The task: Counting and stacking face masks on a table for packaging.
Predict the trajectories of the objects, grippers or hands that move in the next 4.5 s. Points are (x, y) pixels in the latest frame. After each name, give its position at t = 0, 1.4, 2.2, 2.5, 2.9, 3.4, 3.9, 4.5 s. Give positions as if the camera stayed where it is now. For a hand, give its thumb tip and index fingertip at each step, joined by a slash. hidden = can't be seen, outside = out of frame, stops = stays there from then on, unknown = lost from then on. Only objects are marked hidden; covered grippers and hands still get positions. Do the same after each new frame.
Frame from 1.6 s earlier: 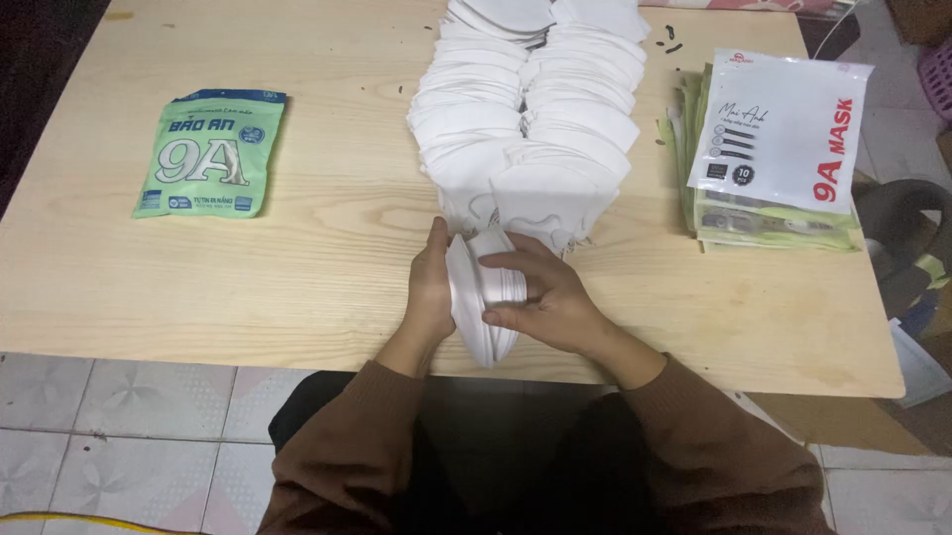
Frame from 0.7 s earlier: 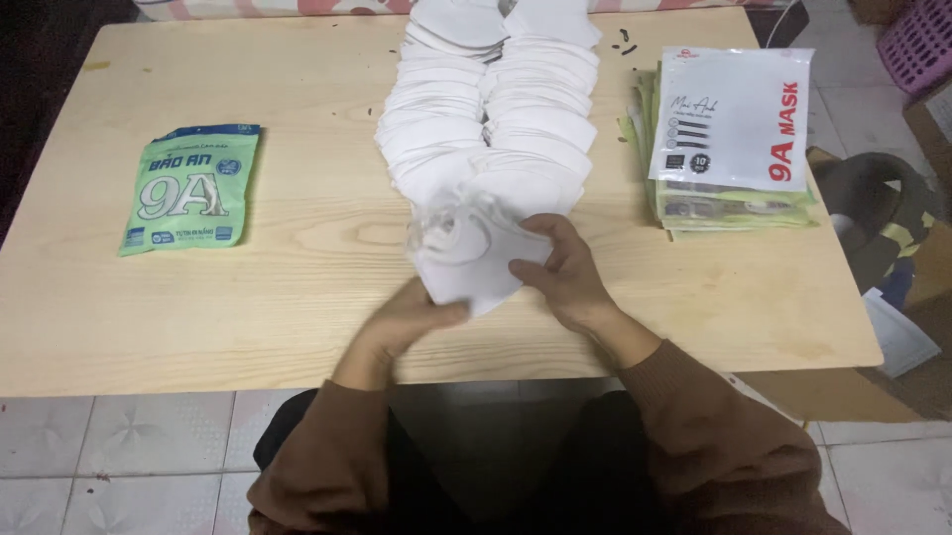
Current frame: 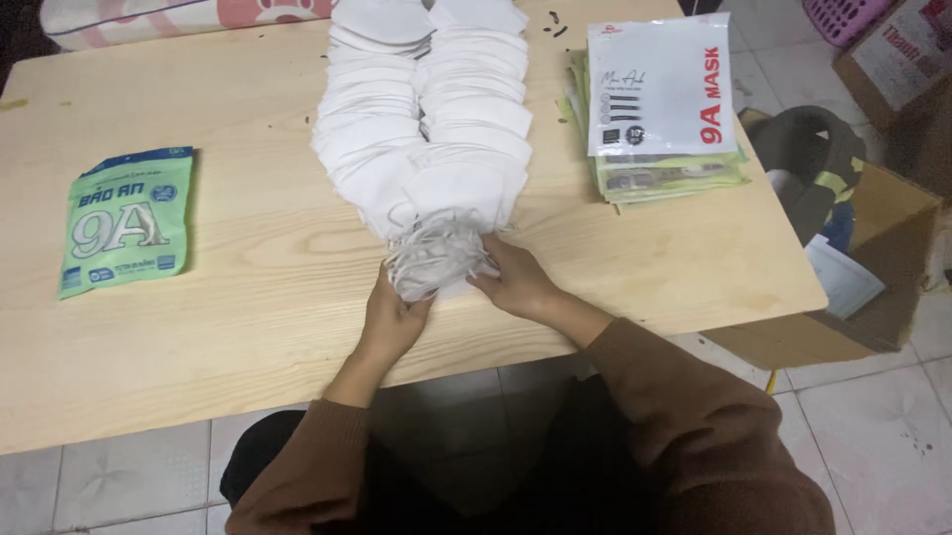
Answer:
bunch of white face masks: (439, 260) (208, 252) (131, 272) (154, 260) (307, 245) (432, 298) (484, 203) (488, 236)
white 9A MASK pouch: (660, 86) (623, 50) (410, 333) (485, 140) (620, 128) (612, 140) stops
light green windowed mask pouch: hidden hidden (269, 322) (321, 325) (321, 325) (321, 325) (339, 299) (295, 308)
left hand: (434, 283)/(410, 252) (247, 273)/(206, 259) (186, 275)/(127, 281) (200, 280)/(161, 268) (320, 288)/(305, 242) (419, 325)/(420, 288) (401, 329)/(376, 290) (316, 282)/(309, 268)
right hand: (462, 275)/(472, 233) (656, 88)/(636, 61) (337, 265)/(325, 254) (542, 52)/(551, 11) (596, 187)/(599, 177) (428, 320)/(425, 259) (484, 222)/(496, 175) (493, 252)/(491, 208)

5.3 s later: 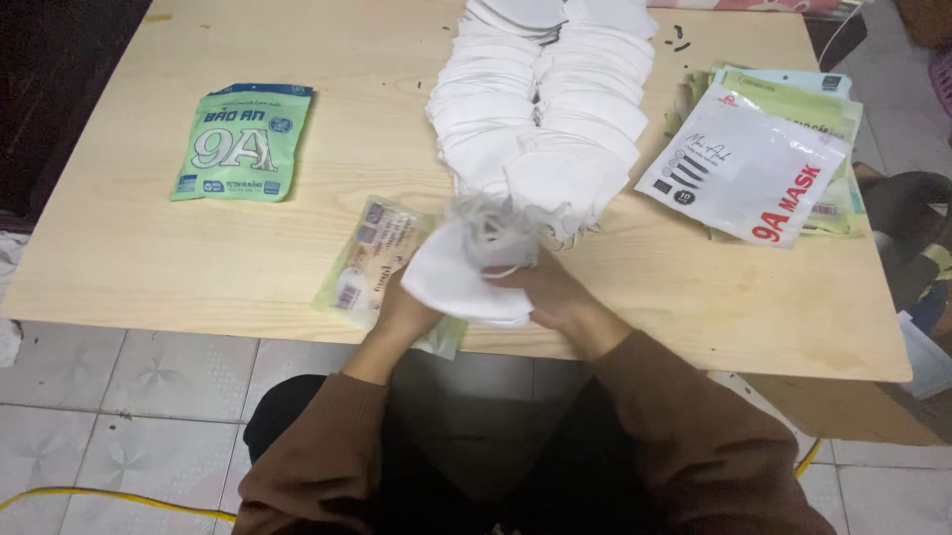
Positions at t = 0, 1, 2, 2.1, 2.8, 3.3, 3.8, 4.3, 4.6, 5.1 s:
bunch of white face masks: (473, 267) (484, 296) (490, 360) (485, 357) hidden hidden hidden hidden hidden hidden
light green windowed mask pouch: (390, 275) (399, 265) (481, 328) (499, 328) (497, 252) (496, 268) (528, 243) (568, 206) (517, 266) (446, 199)
left hand: (437, 282)/(436, 260) (455, 275)/(453, 254) (521, 303)/(502, 269) (499, 281)/(470, 259) (436, 238)/(450, 251) (453, 244)/(450, 245) (460, 261)/(463, 253) (454, 281)/(458, 266) (483, 282)/(473, 245) (432, 246)/(424, 239)
right hand: (478, 279)/(480, 240) (453, 292)/(460, 266) (506, 338)/(501, 314) (492, 335)/(494, 309) (542, 236)/(549, 197) (515, 250)/(518, 222) (553, 222)/(556, 201) (605, 191)/(610, 169) (536, 242)/(538, 225) (514, 259)/(524, 206)

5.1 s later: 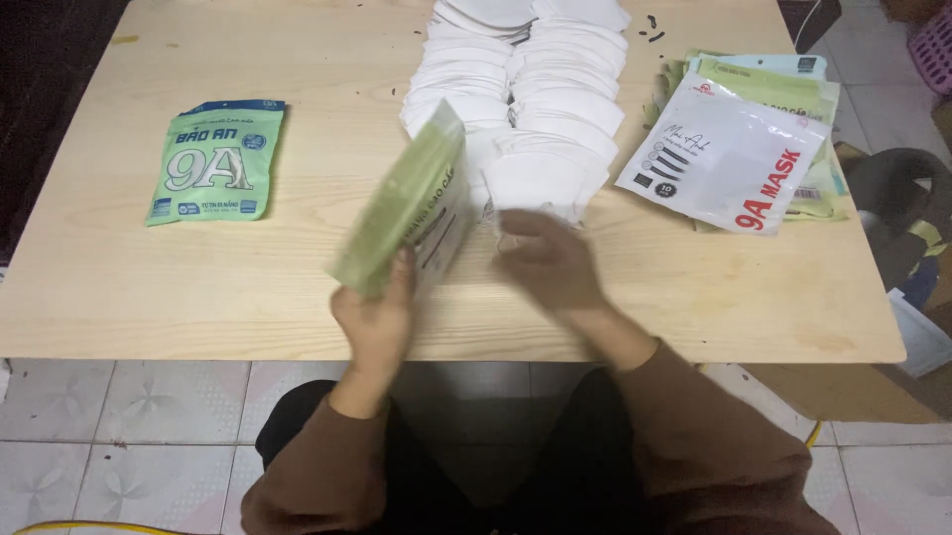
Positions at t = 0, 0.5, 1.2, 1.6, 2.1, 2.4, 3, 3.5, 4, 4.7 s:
light green windowed mask pouch: (414, 208) (478, 251) (445, 252) (428, 224) (346, 155) (318, 153) (282, 146) (282, 146) (319, 143) (319, 149)
green Bao An 9A mask pouch: (217, 162) (217, 162) (217, 162) (217, 162) (217, 162) (217, 162) (217, 162) (199, 157) stops
left hand: (411, 255)/(402, 247) (489, 302)/(451, 241) (400, 241)/(389, 224) (318, 228)/(262, 207) (378, 271)/(356, 253) (351, 267)/(338, 253) (333, 270)/(310, 249) (348, 277)/(341, 248) (387, 269)/(373, 243) (444, 238)/(438, 215)
right hand: (495, 262)/(502, 207) (505, 242)/(503, 230) (502, 250)/(491, 225) (479, 253)/(476, 237) (393, 162)/(416, 151) (367, 162)/(385, 148) (258, 231)/(244, 185) (245, 225)/(234, 191) (342, 211)/(345, 165) (545, 202)/(554, 163)

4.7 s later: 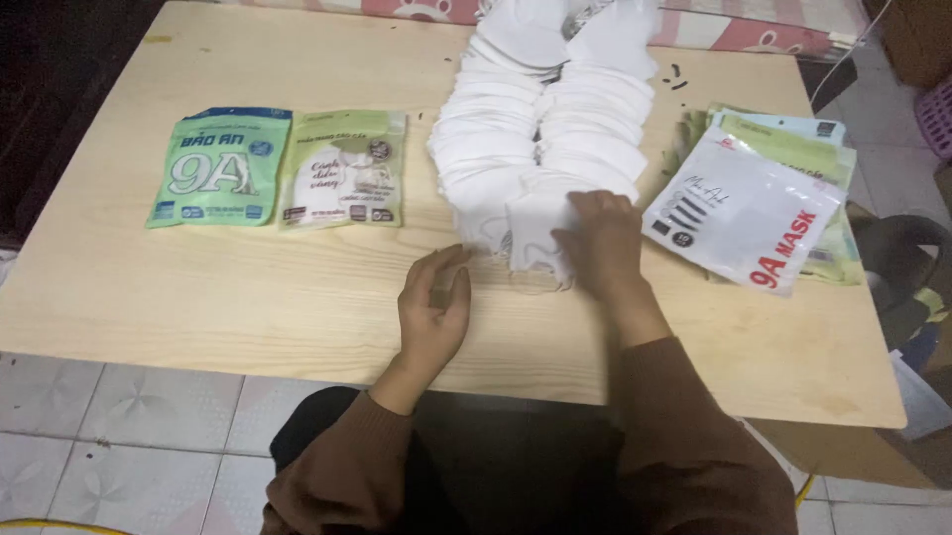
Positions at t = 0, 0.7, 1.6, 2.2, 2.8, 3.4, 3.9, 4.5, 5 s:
bunch of white face masks: (547, 235) (518, 287) (515, 286) (510, 288) (506, 279) (496, 269) (482, 273) (502, 287) (505, 289)
white folded face mask: hidden hidden hidden hidden (568, 217) (579, 251) (563, 270) (518, 276) (511, 281)
left hand: (461, 271)/(458, 248) (483, 277)/(494, 256) (468, 262)/(487, 247) (474, 264)/(489, 251) (469, 251)/(484, 241) (464, 241)/(477, 231) (443, 245)/(455, 234) (468, 253)/(483, 240) (474, 256)/(489, 242)
right hand: (557, 235)/(568, 198) (538, 272)/(539, 244) (539, 251)/(532, 247) (554, 233)/(556, 215) (588, 208)/(591, 189) (603, 224)/(612, 204) (581, 251)/(593, 243) (527, 246)/(523, 229) (521, 251)/(518, 236)

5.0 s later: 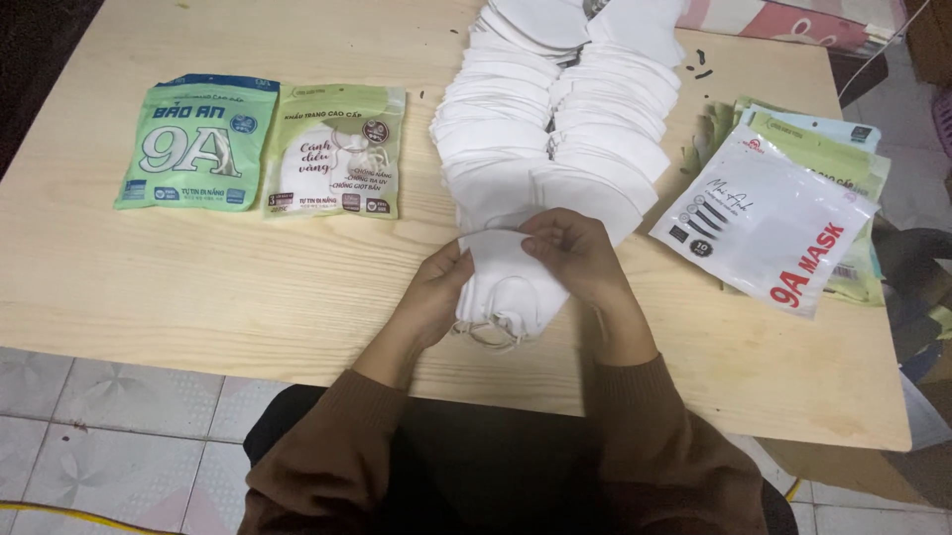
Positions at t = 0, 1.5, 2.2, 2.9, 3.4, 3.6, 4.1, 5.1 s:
bunch of white face masks: (506, 285) (506, 279) (502, 277) (488, 273) (497, 280) (498, 279) (497, 276) (500, 284)
white folded face mask: hidden (569, 208) (567, 213) (571, 226) (503, 271) hidden hidden hidden
white folded face mask: hidden hidden hidden hidden hidden hidden (563, 215) (506, 275)
left hand: (476, 248)/(492, 235) (473, 242)/(485, 232) (466, 241)/(477, 233) (458, 239)/(469, 232) (466, 243)/(480, 236) (470, 246)/(480, 240) (466, 243)/(477, 237) (475, 251)/(482, 242)
right hand: (525, 246)/(522, 230) (601, 212)/(605, 197) (590, 213)/(598, 193) (606, 201)/(623, 196) (512, 244)/(514, 230) (524, 225)/(525, 218) (584, 212)/(589, 204) (513, 252)/(517, 235)

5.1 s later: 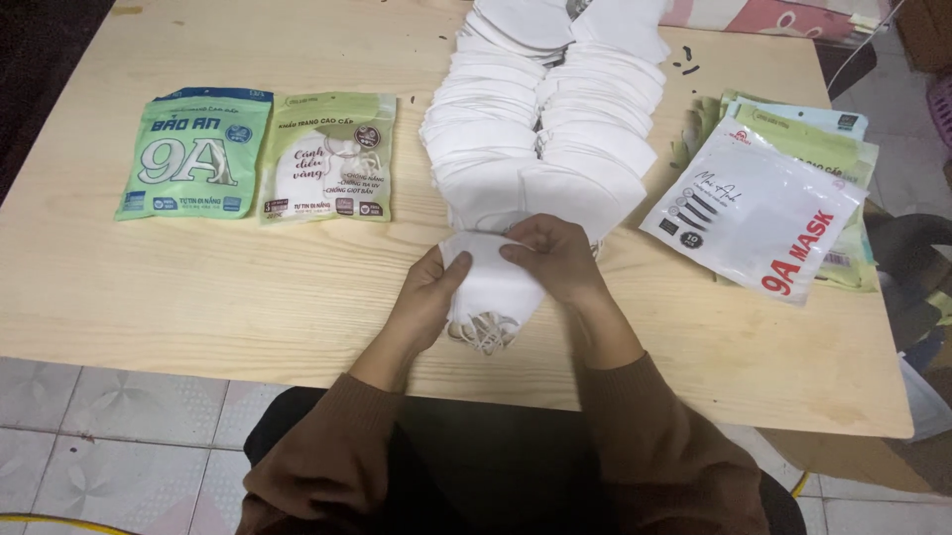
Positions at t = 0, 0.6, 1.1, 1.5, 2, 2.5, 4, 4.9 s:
white folded face mask: hidden (553, 213) (525, 255) hidden hidden hidden hidden hidden
white folded face mask: hidden hidden hidden hidden (551, 212) (533, 253) hidden hidden
white folded face mask: hidden hidden hidden hidden hidden hidden (572, 215) (507, 264)
left hand: (466, 252)/(474, 243) (468, 259)/(481, 249) (451, 240)/(469, 238) (460, 246)/(473, 246) (463, 248)/(474, 244) (451, 244)/(467, 245) (455, 252)/(459, 235) (451, 240)/(470, 233)
right hand: (505, 252)/(507, 235) (583, 211)/(591, 190) (549, 224)/(551, 211) (548, 216)/(544, 210) (579, 206)/(591, 194) (550, 227)/(554, 215) (613, 188)/(630, 179) (529, 236)/(526, 223)

